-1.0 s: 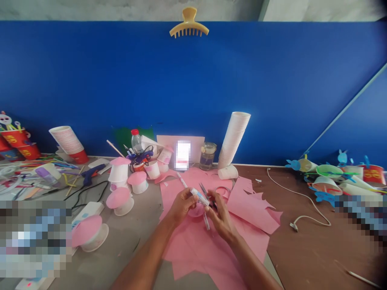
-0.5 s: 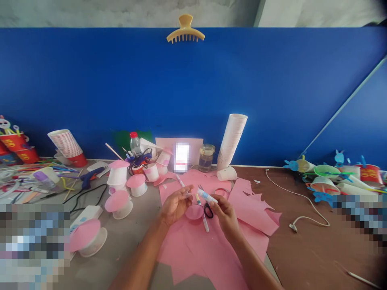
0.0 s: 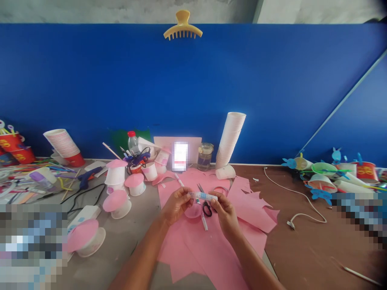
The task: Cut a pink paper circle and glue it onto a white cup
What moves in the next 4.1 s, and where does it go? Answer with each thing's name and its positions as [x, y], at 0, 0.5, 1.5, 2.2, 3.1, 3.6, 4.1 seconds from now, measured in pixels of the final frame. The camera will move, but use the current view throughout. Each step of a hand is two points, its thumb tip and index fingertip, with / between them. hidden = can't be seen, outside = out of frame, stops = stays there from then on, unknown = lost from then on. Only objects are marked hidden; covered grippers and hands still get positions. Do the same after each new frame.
white and blue glue stick: [207, 197] [206, 198] [216, 190] [211, 194] stops
pink paper circle: [193, 211] [193, 211] [193, 211] [193, 211] [199, 207] [200, 206] [209, 207]
left hand: [193, 195]/[192, 193] [192, 194]/[192, 193] [189, 189]/[190, 184] [188, 206]/[190, 206] [197, 202]/[193, 206] [196, 197]/[195, 201] [193, 193]/[194, 193]
right hand: [212, 198]/[209, 195] [210, 200]/[207, 197] [219, 195]/[216, 191] [215, 199]/[211, 192] [208, 201]/[209, 209] [212, 204]/[204, 191] [213, 198]/[204, 191]

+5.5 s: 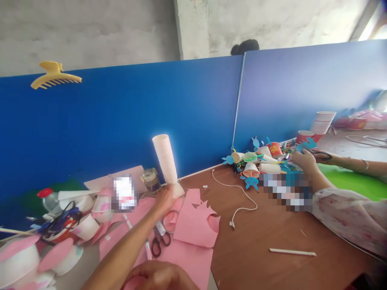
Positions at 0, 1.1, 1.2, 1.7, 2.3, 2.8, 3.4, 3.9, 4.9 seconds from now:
pink paper circle: [134, 284] [128, 285] [131, 275] [128, 276] [125, 271] [125, 277] outside stops
short white paper cup: [177, 191] [92, 271] stops
white marker with yellow cap: [148, 248] [148, 248] [148, 248] [148, 248] [148, 248] [141, 248] [133, 251] outside [184, 225]
left hand: [176, 197]/[175, 187] [82, 277]/[78, 255] [111, 289]/[111, 263] [139, 281]/[131, 251] [126, 267]/[122, 249] [124, 267]/[127, 251] [106, 272]/[112, 262] [90, 275]/[99, 273] [104, 288]/outside
right hand: outside [139, 266]/[130, 266] [144, 247]/[133, 258] [140, 249]/[127, 256] [144, 261]/[143, 253] [147, 265]/[144, 261] [137, 265]/[131, 254] outside [167, 222]/[165, 228]

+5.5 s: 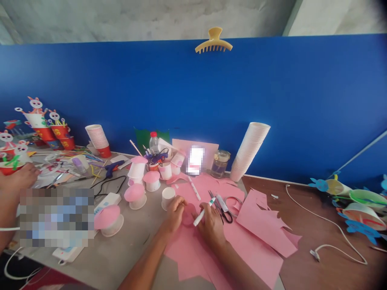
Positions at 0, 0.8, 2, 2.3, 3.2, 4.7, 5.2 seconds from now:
white marker with yellow cap: [204, 212] [222, 210] [207, 214] [206, 214] [220, 212] [213, 213] [216, 211]
left hand: [183, 204]/[186, 206] [188, 206]/[189, 210] [188, 206]/[189, 210] [188, 207]/[189, 210] [188, 205]/[189, 209] [192, 211]/[197, 198] [198, 220]/[204, 205]
right hand: [196, 213]/[198, 209] [218, 206]/[209, 197] [200, 209]/[199, 219] [199, 210]/[198, 219] [212, 203]/[208, 195] [206, 207]/[207, 213] [209, 205]/[209, 215]

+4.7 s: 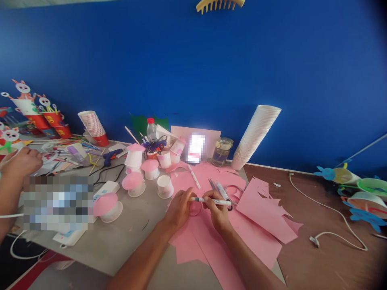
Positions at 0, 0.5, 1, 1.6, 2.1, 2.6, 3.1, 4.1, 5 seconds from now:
white marker with yellow cap: [212, 201] [215, 199] [217, 195] [208, 188] [203, 189] stops
left hand: [191, 199]/[196, 187] [197, 209]/[203, 194] [196, 204]/[196, 186] [189, 195]/[191, 189] stops
right hand: [205, 196]/[205, 202] [208, 194]/[208, 204] [213, 187]/[212, 196] [208, 197]/[206, 180] [221, 188]/[225, 181] [223, 189]/[223, 181] [220, 191]/[217, 188] [233, 189]/[228, 187] [216, 193]/[215, 193]

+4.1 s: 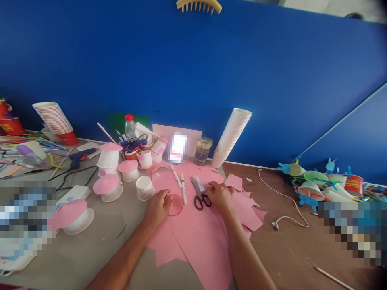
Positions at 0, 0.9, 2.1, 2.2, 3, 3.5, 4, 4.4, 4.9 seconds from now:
white and blue glue stick: [200, 184] [200, 184] [200, 184] [200, 184] [202, 183] [203, 181] [181, 201] [183, 201] [205, 181]
left hand: [170, 196]/[171, 191] [170, 196]/[171, 191] [172, 197]/[172, 194] [172, 197]/[172, 194] [172, 197]/[173, 194] [171, 195]/[171, 191] [176, 202]/[178, 193] [177, 203]/[179, 198] [178, 210]/[175, 218]
right hand: [212, 187]/[208, 185] [197, 191]/[196, 191] [198, 190]/[195, 185] [198, 190]/[194, 186] [199, 185]/[197, 181] [205, 183]/[202, 180] [190, 189]/[186, 190] [187, 194]/[181, 195] [203, 179]/[197, 188]

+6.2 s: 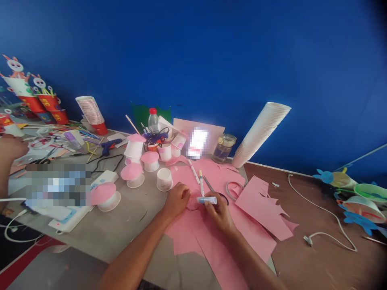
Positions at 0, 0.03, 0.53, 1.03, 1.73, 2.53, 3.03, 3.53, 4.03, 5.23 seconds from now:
white and blue glue stick: [207, 200] [206, 200] [212, 197] [205, 198] [207, 200] [206, 200] [203, 200] [206, 202] [222, 194] [199, 204]
left hand: [189, 190]/[189, 197] [189, 190]/[189, 197] [201, 204]/[198, 187] [199, 202]/[200, 197] [200, 203]/[201, 199] [201, 203]/[201, 201] [200, 204]/[201, 200] [202, 205]/[202, 202] [182, 182]/[187, 181] [189, 197]/[191, 199]
right hand: [205, 201]/[204, 199] [205, 202]/[204, 200] [219, 199]/[211, 194] [215, 197]/[212, 203] [219, 195]/[212, 202] [216, 198]/[210, 200] [214, 196]/[213, 205] [220, 192]/[210, 205] [224, 195]/[223, 198] [200, 205]/[197, 206]

